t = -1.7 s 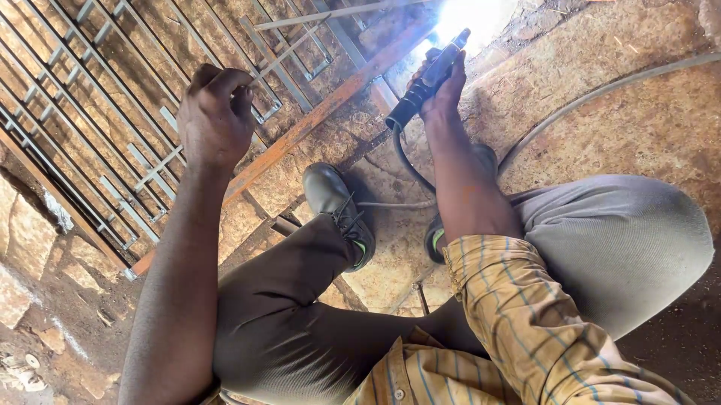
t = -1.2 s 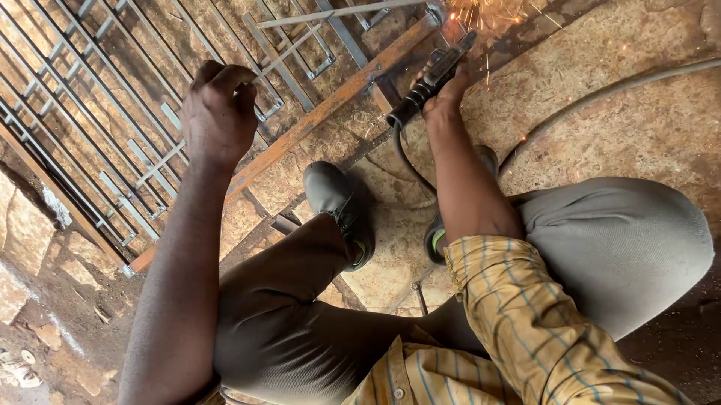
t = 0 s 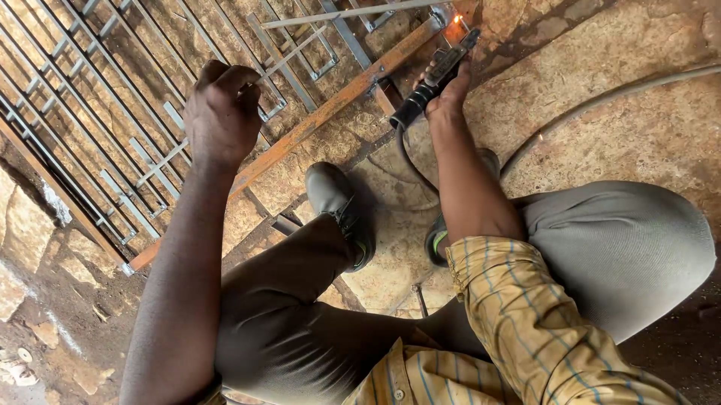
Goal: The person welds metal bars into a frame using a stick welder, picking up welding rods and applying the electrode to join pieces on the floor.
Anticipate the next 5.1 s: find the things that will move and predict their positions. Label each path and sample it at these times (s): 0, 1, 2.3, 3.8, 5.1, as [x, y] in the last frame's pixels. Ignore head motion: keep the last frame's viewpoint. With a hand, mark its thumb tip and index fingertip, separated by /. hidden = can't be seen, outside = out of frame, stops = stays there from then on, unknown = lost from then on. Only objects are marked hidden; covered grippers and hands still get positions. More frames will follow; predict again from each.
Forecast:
black electrode holder: [436, 78] [424, 101] outside [158, 177] [167, 144]
single welding rod: [254, 85] [216, 86] outside [40, 246] [24, 193]
short electrode stub: [464, 25] [467, 52] outside hidden hidden
welding cable: [417, 172] [399, 185] [307, 218] [290, 271] [304, 246]
left hand: [255, 84]/[257, 82] [234, 73]/[226, 75] [214, 88]/[189, 69] [40, 236]/[48, 237] [7, 248]/outside
right hand: [469, 54]/[439, 57] [466, 78]/[439, 73] outside/[158, 17] [168, 191]/[186, 178] [189, 171]/[189, 146]

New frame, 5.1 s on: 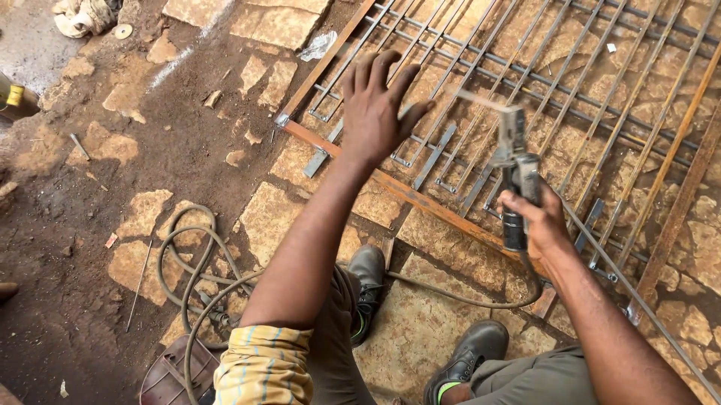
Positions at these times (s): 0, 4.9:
black electrode holder: [516, 178] outside
left hand: [431, 101]/[411, 63] outside

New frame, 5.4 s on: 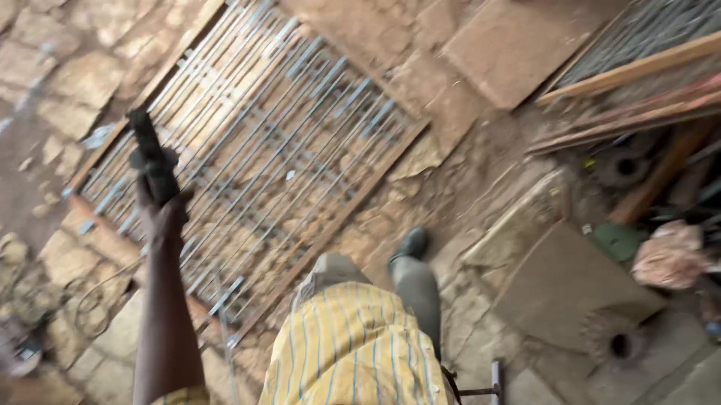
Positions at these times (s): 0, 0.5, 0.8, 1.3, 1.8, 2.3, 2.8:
black electrode holder: [152, 158] [295, 63] outside outside [422, 2] outside outside
single welding rod: hidden hidden hidden outside [339, 38] outside hidden
round red stool: hidden [571, 228] [595, 72] outside outside outside outside
welding cable: [101, 287] [218, 141] [269, 28] outside [385, 26] [380, 24] [346, 101]
left hand: [196, 193]/[161, 170] [325, 87]/[296, 79] outside outside outside/[425, 11] outside outside

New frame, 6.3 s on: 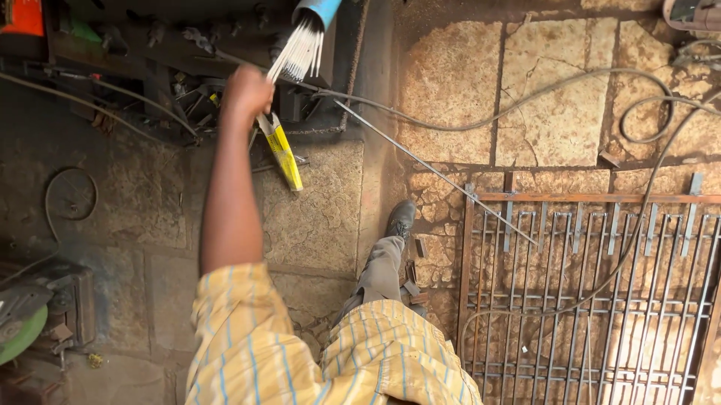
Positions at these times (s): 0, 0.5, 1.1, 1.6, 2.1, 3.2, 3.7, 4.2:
black electrode holder: hidden hidden outside outside outside [408, 360] [403, 358] [403, 355]
single welding rod: hidden hidden outside outside outside [446, 329] [440, 325] [440, 323]
bunch of welding rods: [287, 54] [308, 114] [365, 316] [520, 384] [523, 342] [398, 277] [394, 274] [396, 258]
welding cable: hidden hidden [453, 388] outside outside [436, 317] stops
left hand: [273, 85]/[271, 92] [309, 170]/[314, 174] [375, 303]/[385, 301] [500, 396]/[484, 392] [509, 358]/[502, 352] [400, 277]/[403, 276] [397, 276]/[405, 276] [398, 262]/[404, 259]

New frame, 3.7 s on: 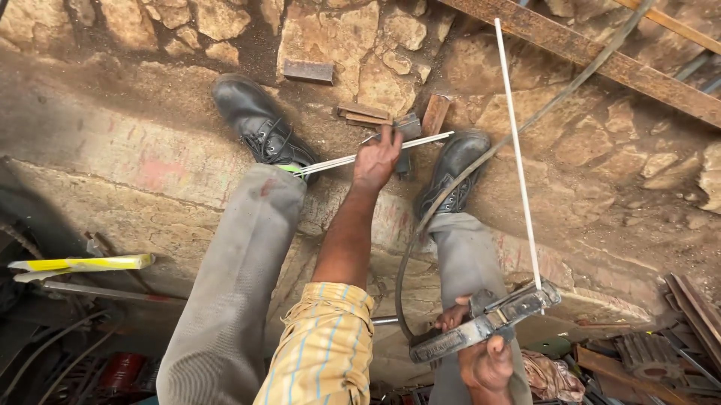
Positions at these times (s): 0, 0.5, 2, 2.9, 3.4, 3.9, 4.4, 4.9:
black electrode holder: [484, 323] [478, 320] [473, 316] outside outside outside hidden hidden
single welding rod: [517, 152] [510, 152] [500, 147] outside outside hidden hidden hidden
bunch of welding rods: [374, 154] [337, 142] [345, 140] [444, 229] hidden hidden hidden hidden
short dark metal offcut: [402, 130] [402, 130] [378, 137] outside hidden hidden hidden hidden
welding cable: [501, 144] [501, 145] [494, 144] [513, 293] hidden hidden hidden hidden
left hand: [381, 148]/[394, 127] [346, 143]/[353, 119] [355, 142]/[363, 115] [420, 299]/[419, 247] unknown
right hand: [499, 342]/[463, 298] [490, 337]/[457, 296] [488, 330]/[453, 291] outside/[564, 372] outside outside unknown

